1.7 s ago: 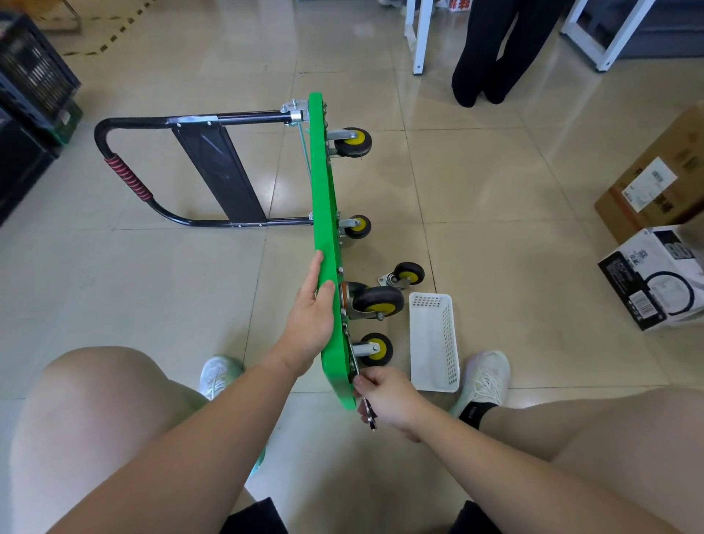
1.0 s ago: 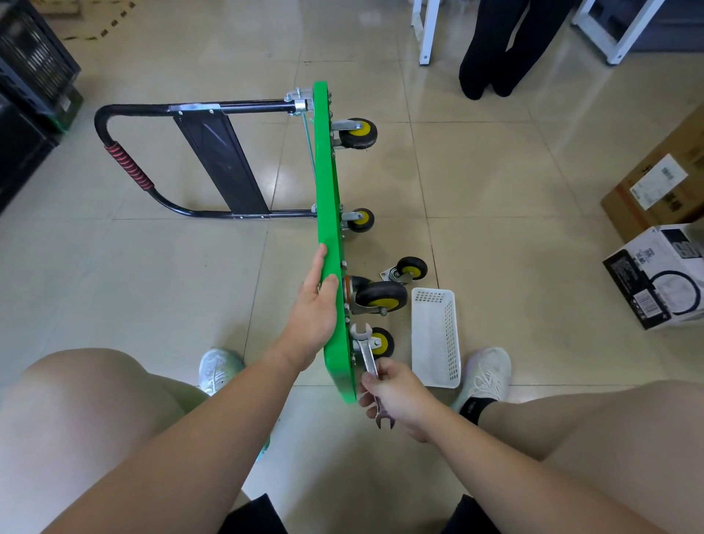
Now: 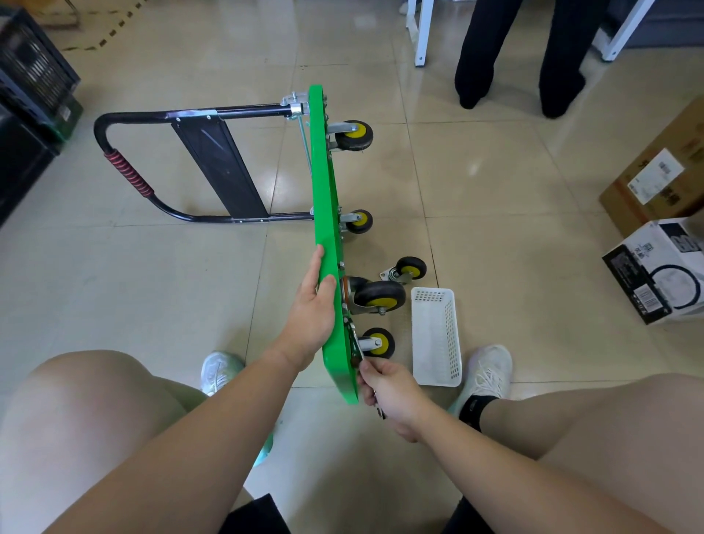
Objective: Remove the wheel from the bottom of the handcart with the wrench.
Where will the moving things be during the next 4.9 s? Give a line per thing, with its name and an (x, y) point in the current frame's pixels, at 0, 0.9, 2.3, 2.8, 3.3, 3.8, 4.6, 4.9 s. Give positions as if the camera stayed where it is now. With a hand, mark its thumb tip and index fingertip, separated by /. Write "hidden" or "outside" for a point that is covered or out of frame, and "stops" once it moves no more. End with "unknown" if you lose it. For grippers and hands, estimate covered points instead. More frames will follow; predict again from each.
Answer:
right hand: (360, 363)/(349, 373) (351, 383)/(343, 363) (354, 389)/(341, 370) (356, 385)/(349, 370) (353, 379)/(347, 366) (365, 376)/(357, 367) (354, 377)/(346, 364) (361, 375)/(352, 367)

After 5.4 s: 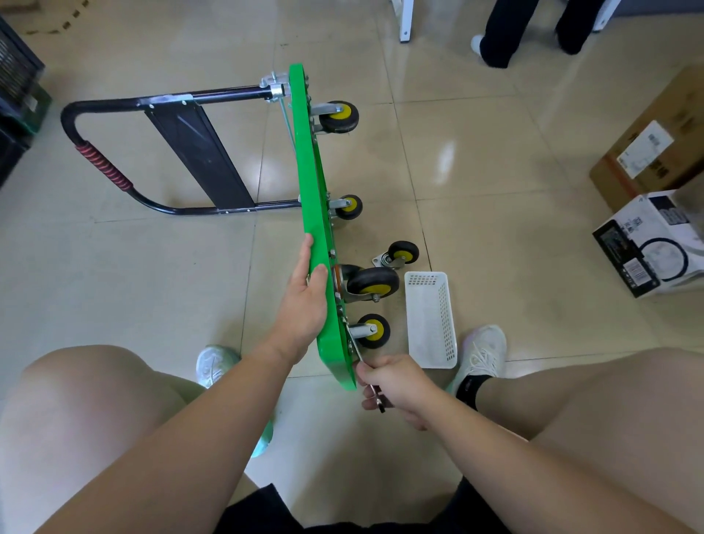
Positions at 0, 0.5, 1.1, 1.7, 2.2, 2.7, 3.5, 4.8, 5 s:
silver open-end wrench: (363, 364) (356, 357) (353, 355) (356, 350) (358, 356) (361, 359) stops
right hand: (355, 366)/(352, 369) (349, 361)/(345, 361) (349, 361)/(338, 356) (356, 362)/(347, 355) (356, 360)/(347, 356) (357, 363)/(347, 359) (360, 361)/(354, 366) stops

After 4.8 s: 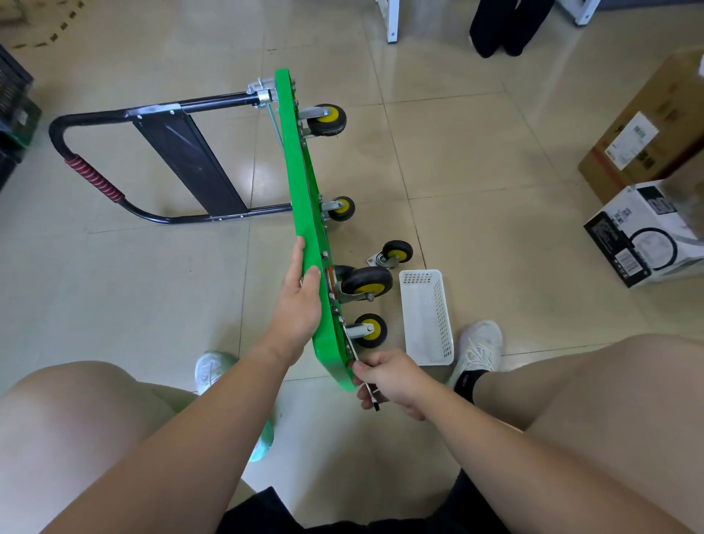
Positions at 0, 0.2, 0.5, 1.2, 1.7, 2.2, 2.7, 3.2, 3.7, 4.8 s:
silver open-end wrench: (359, 363) (357, 361) (352, 352) (352, 352) (360, 361) (352, 349) (352, 352) (352, 354) (357, 344) (354, 350)
right hand: (354, 365)/(349, 371) (351, 360)/(347, 367) (343, 347)/(343, 360) (350, 358)/(345, 356) (354, 363)/(352, 372) (339, 342)/(341, 356) (341, 350)/(341, 360) (350, 357)/(344, 355) (355, 353)/(352, 343) (344, 347)/(345, 360)

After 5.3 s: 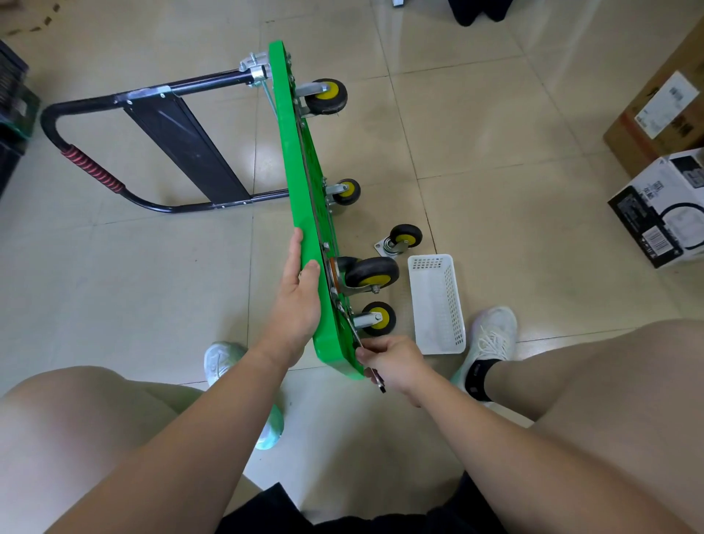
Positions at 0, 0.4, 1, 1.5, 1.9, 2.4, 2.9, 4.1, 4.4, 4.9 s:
silver open-end wrench: (361, 346) (364, 330) (363, 352) (360, 350) (359, 351) (357, 348) (354, 332) (357, 352) (356, 350) (353, 331)
right hand: (357, 351)/(353, 344) (368, 344)/(363, 334) (354, 352)/(354, 357) (349, 347)/(352, 353) (348, 345)/(351, 356) (352, 352)/(352, 344) (352, 346)/(348, 333) (348, 344)/(348, 338) (350, 346)/(348, 337) (351, 341)/(348, 328)

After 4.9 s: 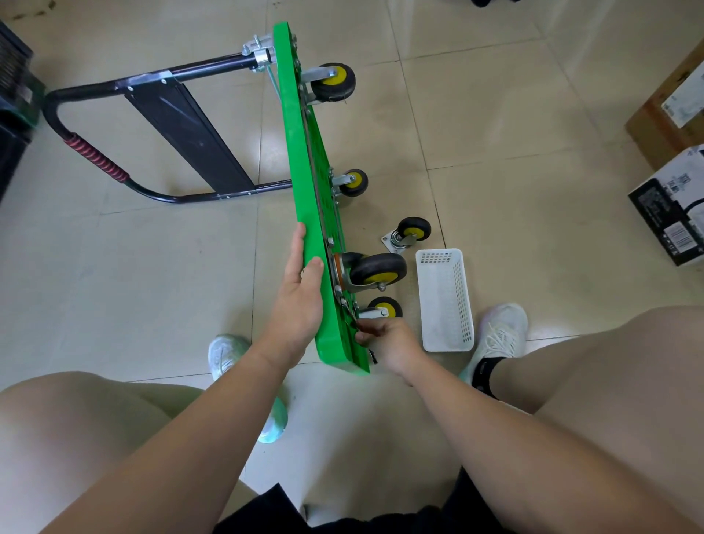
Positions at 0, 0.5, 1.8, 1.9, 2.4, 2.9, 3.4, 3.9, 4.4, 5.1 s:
silver open-end wrench: (359, 329) (372, 349) (363, 337) (363, 337) (359, 350) (360, 343) (367, 339) (364, 354) (362, 353) (365, 333)
right hand: (356, 339)/(353, 325) (366, 350)/(364, 337) (362, 337)/(352, 353) (363, 338)/(353, 358) (349, 345)/(348, 336) (352, 350)/(353, 336) (362, 352)/(359, 337) (354, 350)/(352, 345) (355, 351)/(351, 341) (360, 345)/(357, 330)

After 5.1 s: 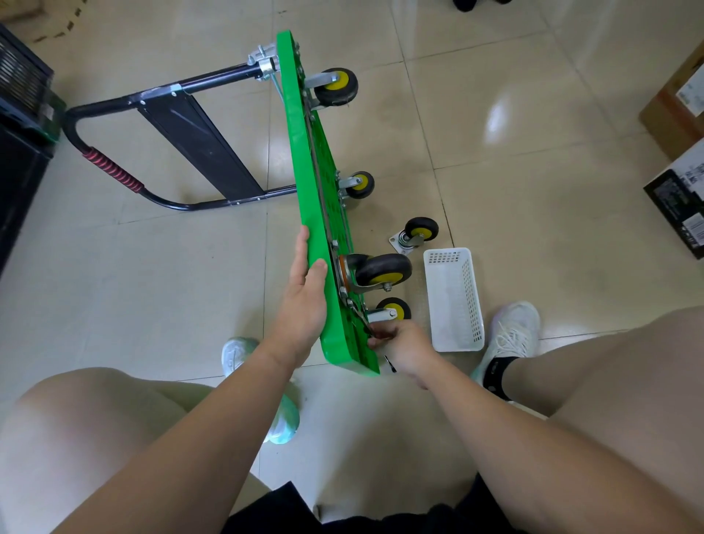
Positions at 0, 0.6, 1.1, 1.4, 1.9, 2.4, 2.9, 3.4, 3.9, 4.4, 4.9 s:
silver open-end wrench: (372, 334) (371, 352) (366, 352) (368, 352) (368, 326) (377, 342) (374, 351) (371, 350) (370, 335) (372, 328) (368, 351)
right hand: (367, 345)/(364, 330) (364, 348)/(358, 340) (356, 344)/(352, 339) (359, 347)/(357, 337) (362, 335)/(359, 320) (371, 343)/(371, 328) (361, 338)/(356, 343) (358, 344)/(358, 338) (361, 341)/(362, 327) (369, 341)/(368, 326) (359, 347)/(357, 340)

